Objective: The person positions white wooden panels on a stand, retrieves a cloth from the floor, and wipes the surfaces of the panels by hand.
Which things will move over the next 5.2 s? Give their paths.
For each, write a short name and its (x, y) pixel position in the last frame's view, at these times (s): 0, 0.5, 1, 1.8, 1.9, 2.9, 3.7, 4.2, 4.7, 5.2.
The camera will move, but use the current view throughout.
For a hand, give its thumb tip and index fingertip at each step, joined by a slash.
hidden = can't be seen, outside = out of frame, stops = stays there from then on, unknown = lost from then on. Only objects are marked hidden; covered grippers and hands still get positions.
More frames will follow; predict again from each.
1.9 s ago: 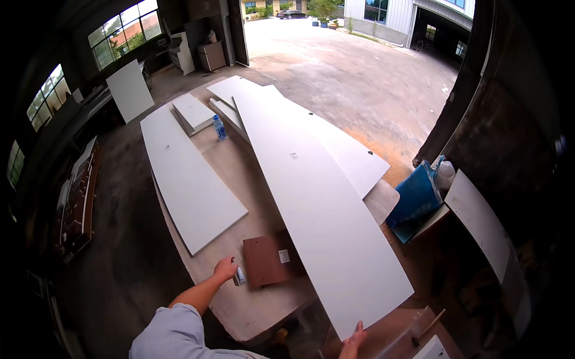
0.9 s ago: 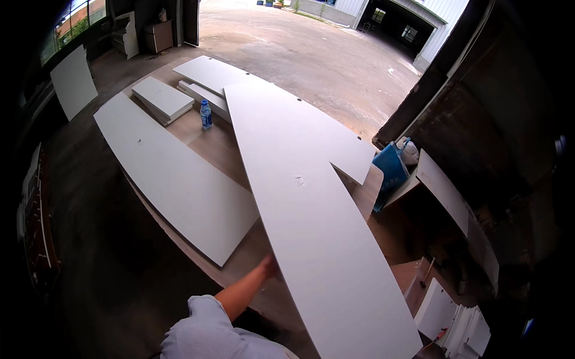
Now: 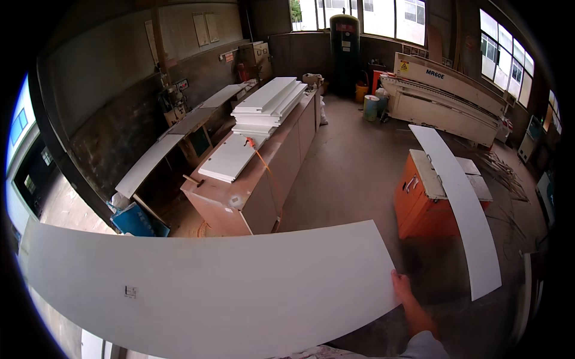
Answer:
long white panel with hinge holes: (175, 292) (227, 155) (461, 157) (472, 201) (470, 204) (453, 196) stops
left hand: (155, 256)/(160, 247) (270, 76)/(298, 64) (442, 122)/(450, 127) (460, 203)/(457, 205) (460, 204)/(457, 206) (452, 205)/(447, 211) (452, 213)/(445, 220) (452, 213)/(446, 220) (474, 210)/(474, 205) (447, 205)/(444, 212)
right hand: (397, 271)/(397, 282) (393, 327)/(381, 334) outside (513, 283)/(511, 291) (512, 282)/(511, 291) (492, 256)/(489, 265) (491, 250)/(491, 255) (489, 237)/(490, 238) (489, 236)/(489, 240) (489, 227)/(484, 237)

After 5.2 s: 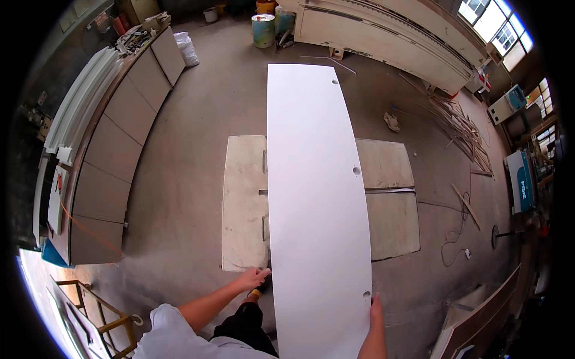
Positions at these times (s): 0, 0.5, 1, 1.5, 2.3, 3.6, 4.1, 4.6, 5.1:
long white panel with hinge holes: (319, 232) (317, 234) (313, 311) (308, 319) (276, 311) (300, 319) (298, 320) (300, 325) (298, 328)
white plastic strap: (393, 190) (393, 190) (393, 190) (393, 190) (410, 185) (187, 207) (245, 200) (303, 154) (338, 138)
left hand: (274, 267)/(267, 275) (279, 277)/(271, 279) (277, 315)/(276, 316) (277, 303)/(265, 305) (413, 193)/(407, 183) (105, 254)/(100, 251) (120, 204)/(120, 207) (229, 179)/(227, 178) (246, 175)/(243, 175)
right hand: (378, 293)/(369, 299) (369, 286)/(363, 297) (359, 349)/(356, 349) outside outside outside (348, 358)/outside outside outside

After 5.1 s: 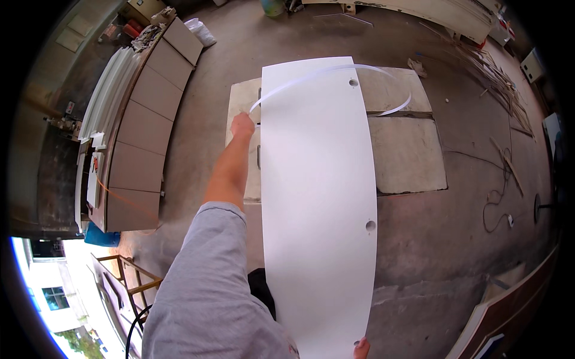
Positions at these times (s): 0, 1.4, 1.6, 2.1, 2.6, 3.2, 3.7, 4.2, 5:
long white panel with hinge holes: (320, 285) (326, 285) (325, 287) (325, 284) (324, 285) (326, 282) (324, 284) (323, 284) (316, 264)
white plastic strap: (337, 68) (318, 166) (320, 178) (321, 98) (334, 138) (352, 179) (348, 167) (349, 169) (346, 163)
left hand: (250, 116)/(248, 117) (241, 122)/(244, 127) (239, 116)/(239, 120) (244, 117)/(239, 116) (250, 120)/(246, 120) (273, 125)/(267, 121) (249, 118)/(248, 119) (247, 123)/(246, 123) (254, 116)/(253, 113)

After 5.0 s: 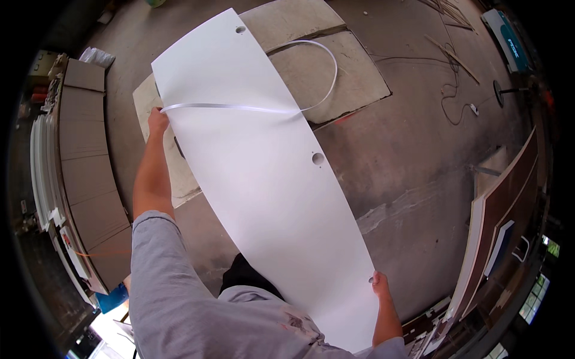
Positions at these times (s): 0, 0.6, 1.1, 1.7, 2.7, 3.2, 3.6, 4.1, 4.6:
long white panel with hinge holes: (287, 224) (295, 235) (285, 230) (284, 225) (267, 168) (249, 128) (250, 136) (249, 124) (228, 104)
white plastic strap: (274, 110) (272, 98) (271, 109) (270, 116) (294, 156) (276, 124) (280, 123) (277, 68) (190, 26)
left hand: (165, 111)/(163, 110) (154, 111)/(155, 111) (159, 116)/(158, 115) (152, 125)/(148, 128) (214, 134)/(208, 122) (195, 94)/(189, 80) (201, 97)/(197, 78) (187, 88)/(192, 95) (133, 97)/(139, 95)
right hand: (376, 270)/(374, 279) (368, 267)/(365, 275) (370, 269)/(369, 277) (375, 270)/(373, 279) (363, 220)/(361, 230) (332, 172)/(352, 165) (254, 251)/(272, 241) (198, 139)/(223, 129) (207, 149)/(232, 139)

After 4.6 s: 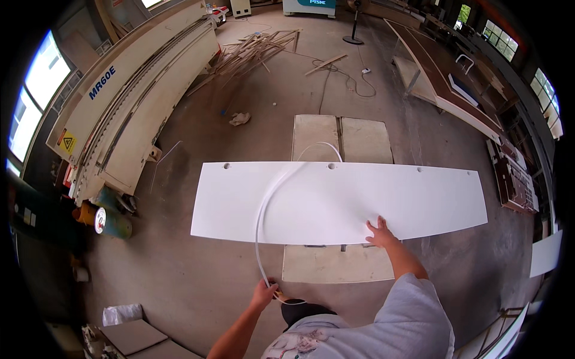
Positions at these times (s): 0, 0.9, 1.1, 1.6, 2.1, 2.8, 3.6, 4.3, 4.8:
white plastic strap: (267, 197) (317, 205) (317, 205) (317, 205) (317, 205) hidden hidden hidden hidden
left hand: (278, 285)/(276, 281) (148, 274)/(152, 276) (144, 250)/(147, 253) (143, 176)/(146, 177) (173, 141)/(174, 144) (257, 69)/(257, 71) (325, 54)/(324, 56) (344, 92)/(343, 94) (342, 90)/(344, 92)
right hand: (369, 241)/(371, 221) (256, 258)/(276, 252) (239, 251)/(258, 247) (220, 161)/(234, 155) (239, 189)/(241, 189) (289, 105)/(286, 111) (343, 76)/(341, 82) (352, 64)/(355, 68) (352, 63)/(354, 67)

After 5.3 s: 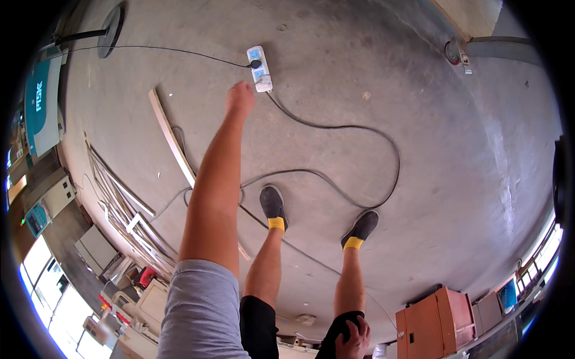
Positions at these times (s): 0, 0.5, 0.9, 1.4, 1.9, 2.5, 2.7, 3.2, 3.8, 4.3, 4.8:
gray power cord with plug: (262, 80) (259, 75) (261, 73) (260, 73) (262, 73) (264, 73) (260, 71) (273, 76) (289, 85) (289, 85) hidden
left hand: (251, 85)/(251, 87) (244, 76)/(242, 77) (245, 74)/(243, 75) (244, 74)/(243, 75) (244, 75)/(243, 76) (256, 76)/(256, 71) (256, 77)/(253, 68) (270, 78)/(264, 72) (304, 208)/(305, 197) (259, 269)/(261, 261) (436, 320)/(436, 304)
right hand: (346, 335)/(353, 320) (343, 335)/(351, 321) (343, 335)/(350, 321) (343, 335)/(350, 321) (344, 335)/(351, 321) (343, 334)/(350, 320) (343, 331)/(350, 317) (339, 335)/(346, 320) (331, 332)/(340, 319) (313, 329)/(337, 313) (384, 339)/(381, 326)

